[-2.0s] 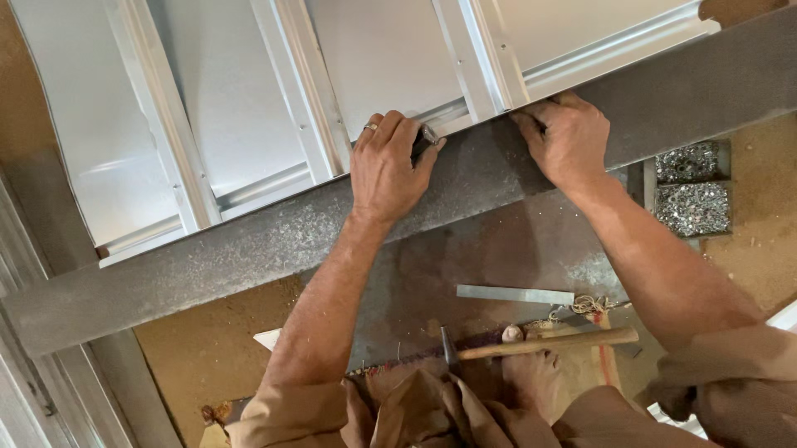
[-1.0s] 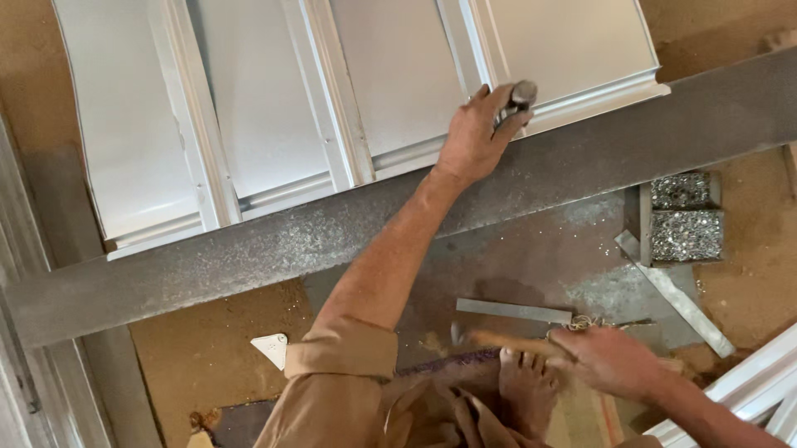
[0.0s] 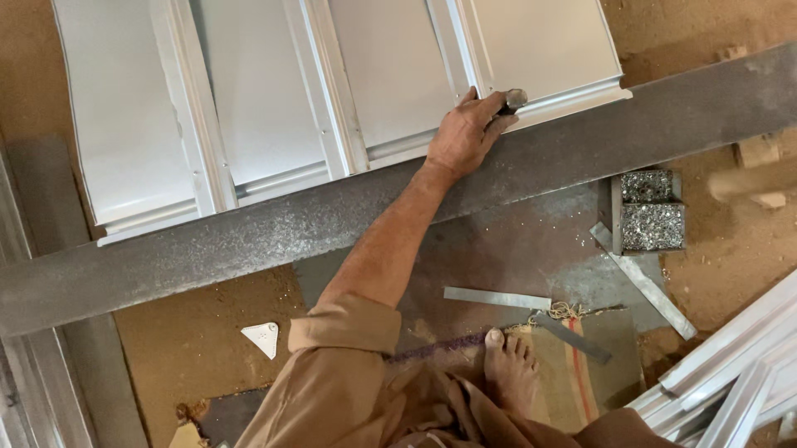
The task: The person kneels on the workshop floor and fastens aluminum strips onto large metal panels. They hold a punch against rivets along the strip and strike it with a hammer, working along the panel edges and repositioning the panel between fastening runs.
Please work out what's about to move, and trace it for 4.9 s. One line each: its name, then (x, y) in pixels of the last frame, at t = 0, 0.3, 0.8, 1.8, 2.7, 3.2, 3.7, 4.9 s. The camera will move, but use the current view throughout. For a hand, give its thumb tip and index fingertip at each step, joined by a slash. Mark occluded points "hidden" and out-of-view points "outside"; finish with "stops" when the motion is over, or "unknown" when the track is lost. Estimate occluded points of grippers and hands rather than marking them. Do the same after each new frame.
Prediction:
ribbed metal panel: (330, 75) (330, 75) (330, 75) (330, 75) (330, 75) (330, 75) (329, 101) (332, 116)
wooden-handled hammer: (760, 180) (685, 45) hidden hidden (710, 275) (704, 228) (479, 371) (491, 374)
steel punch: (508, 103) (507, 93) (453, 157) (356, 282) (510, 116) (513, 115) (431, 152) (419, 152)
left hand: (512, 118)/(502, 108) (516, 102)/(511, 86) (467, 161)/(445, 128) (373, 263)/(333, 243) (513, 131)/(505, 109) (516, 128)/(514, 105) (446, 152)/(425, 148) (428, 158)/(409, 149)
right hand: (757, 134)/(753, 143) (662, 140)/(688, 163) (409, 165)/(412, 186) (439, 230)/(459, 232) (745, 228)/(732, 233) (735, 217)/(715, 208) (509, 378)/(509, 375) (480, 148)/(499, 143)

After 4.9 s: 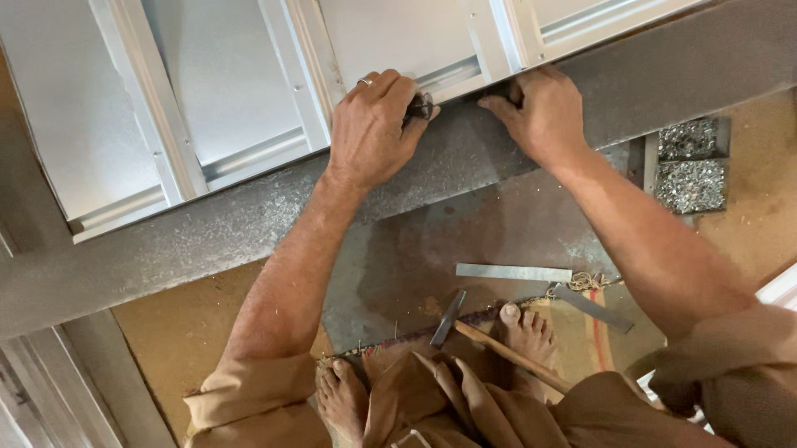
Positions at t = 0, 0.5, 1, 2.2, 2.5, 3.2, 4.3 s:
ribbed metal panel: (311, 68) (282, 50) (282, 50) (282, 50) (282, 50) (303, 80) (303, 58)
wooden-handled hammer: (504, 352) (497, 344) outside (505, 307) (513, 335) stops
steel punch: (418, 107) (431, 50) (494, 63) (392, 55) (249, 179) (318, 157) (314, 152)
left hand: (429, 114)/(407, 104) (453, 61)/(443, 60) (497, 80)/(485, 60) (421, 47)/(416, 42) (271, 193)/(238, 190) (320, 160)/(314, 142) (327, 159)/(309, 140)
right hand: (489, 98)/(511, 91) (531, 376)/(546, 369) (730, 173)/(717, 192) (535, 327)/(542, 326) (574, 251)/(555, 245) (402, 180)/(399, 176) (472, 283)/(492, 270)

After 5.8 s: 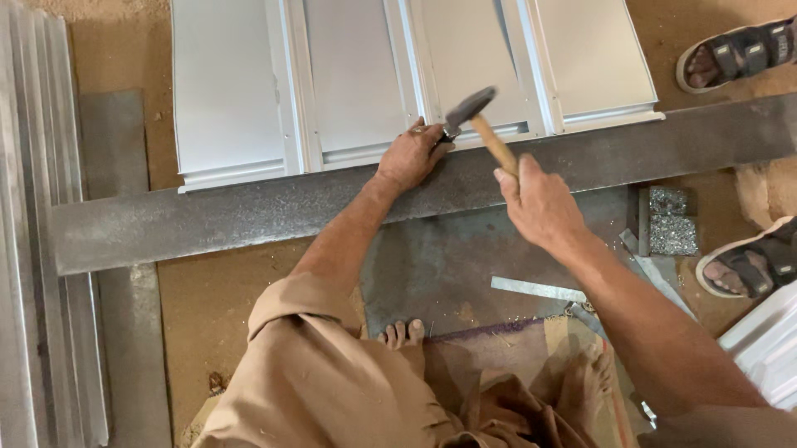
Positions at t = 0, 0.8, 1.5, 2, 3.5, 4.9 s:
wooden-handled hammer: (496, 147) (519, 145) (517, 146) (526, 125) (519, 235) (514, 319)
steel punch: (443, 136) (443, 126) (438, 128) (443, 130) (431, 118) (380, 145)
left hand: (449, 144)/(439, 137) (450, 138)/(439, 132) (447, 141)/(439, 130) (448, 142)/(440, 136) (443, 124)/(437, 123) (383, 156)/(366, 139)
right hand: (501, 164)/(522, 173) (521, 172)/(544, 189) (517, 171)/(536, 185) (527, 152)/(547, 168) (530, 266)/(548, 277) (420, 159)/(424, 155)

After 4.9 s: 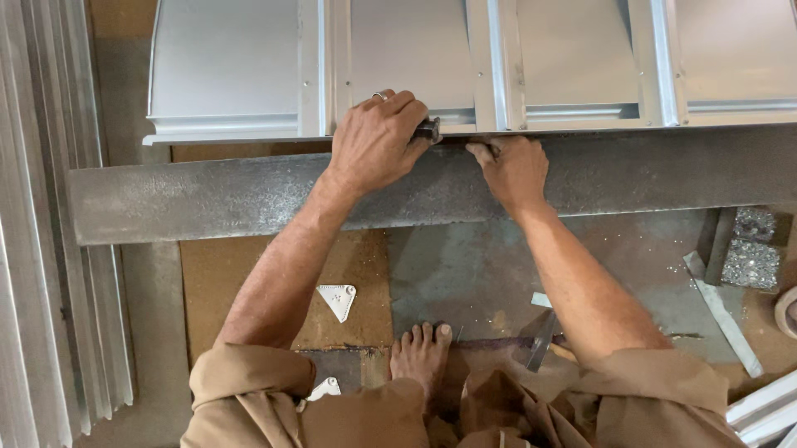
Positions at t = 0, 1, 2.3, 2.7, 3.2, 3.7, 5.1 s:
ribbed metal panel: (492, 60) (504, 29) (504, 29) (504, 29) (504, 29) (504, 29) (626, 30)
wooden-handled hammer: (560, 352) (567, 343) (657, 164) (613, 153) (532, 162) (718, 40) (578, 378)
steel punch: (427, 129) (456, 93) (467, 116) (465, 118) (469, 125) (464, 106) (518, 154)
left hand: (429, 142)/(412, 121) (468, 112)/(464, 97) (476, 131)/(467, 119) (477, 131)/(467, 118) (478, 134)/(466, 119) (474, 120)/(460, 108) (512, 159)/(509, 147)
right hand: (469, 146)/(474, 141) (586, 360)/(591, 353) (609, 187)/(606, 196) (594, 183)/(588, 189) (544, 174)/(559, 177) (666, 148)/(646, 147) (562, 193)/(546, 185)

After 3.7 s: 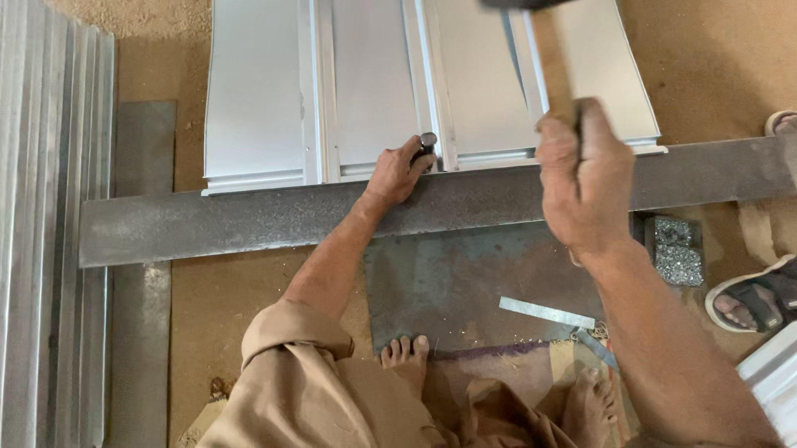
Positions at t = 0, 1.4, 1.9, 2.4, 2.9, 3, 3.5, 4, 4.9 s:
ribbed metal panel: (426, 81) (510, 71) (473, 84) (410, 69) (432, 85) (436, 80) (456, 64) stops
wooden-handled hammer: (554, 68) (554, 387) (554, 387) (554, 387) (554, 387) (554, 387) (543, 371) (500, 130) (468, 251)
steel punch: (425, 146) (471, 181) (335, 191) (332, 167) (331, 165) (331, 170) (364, 132) (419, 163) (403, 144)
left hand: (433, 155)/(422, 148) (467, 185)/(463, 175) (340, 196)/(331, 185) (334, 178)/(323, 159) (335, 177)/(321, 160) (337, 180)/(323, 165) (378, 141)/(373, 134) (420, 174)/(421, 160) (411, 154)/(405, 140)
right hand: (552, 143)/(545, 149) (507, 205)/(494, 200) (446, 205)/(440, 199) (427, 188)/(429, 189) (405, 182)/(425, 183) (411, 189)/(432, 181) (545, 389)/(551, 375) (478, 164)/(493, 179) (480, 274)/(505, 289)

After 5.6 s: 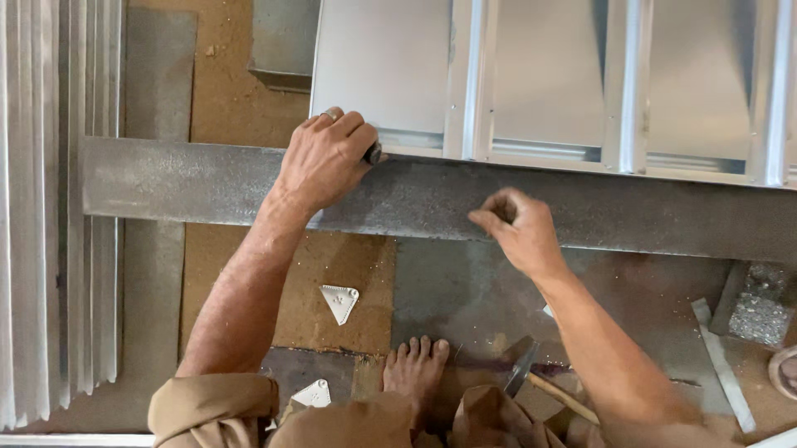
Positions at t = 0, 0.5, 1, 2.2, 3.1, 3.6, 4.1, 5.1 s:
ribbed metal panel: (579, 81) (548, 72) (571, 59) (619, 43) (620, 31) (504, 173) (486, 172) (612, 164)
wooden-handled hammer: (558, 395) (558, 395) (558, 395) (561, 110) (602, 438) stops
steel punch: (372, 153) (377, 143) (377, 157) (450, 127) (464, 177) (294, 287) (358, 284) (610, 269)
left hand: (377, 157)/(363, 143) (380, 144)/(367, 128) (384, 162)/(368, 146) (454, 145)/(447, 134) (450, 188)/(441, 168) (321, 288)/(305, 282) (485, 291)/(525, 272) (592, 308)/(667, 253)
right hand: (475, 213)/(484, 215) (439, 162)/(451, 162) (487, 274)/(500, 270) (565, 147)/(588, 166) (742, 186)/(694, 208) (597, 390)/(574, 375) (640, 375)/(622, 377) (614, 206)/(639, 184)

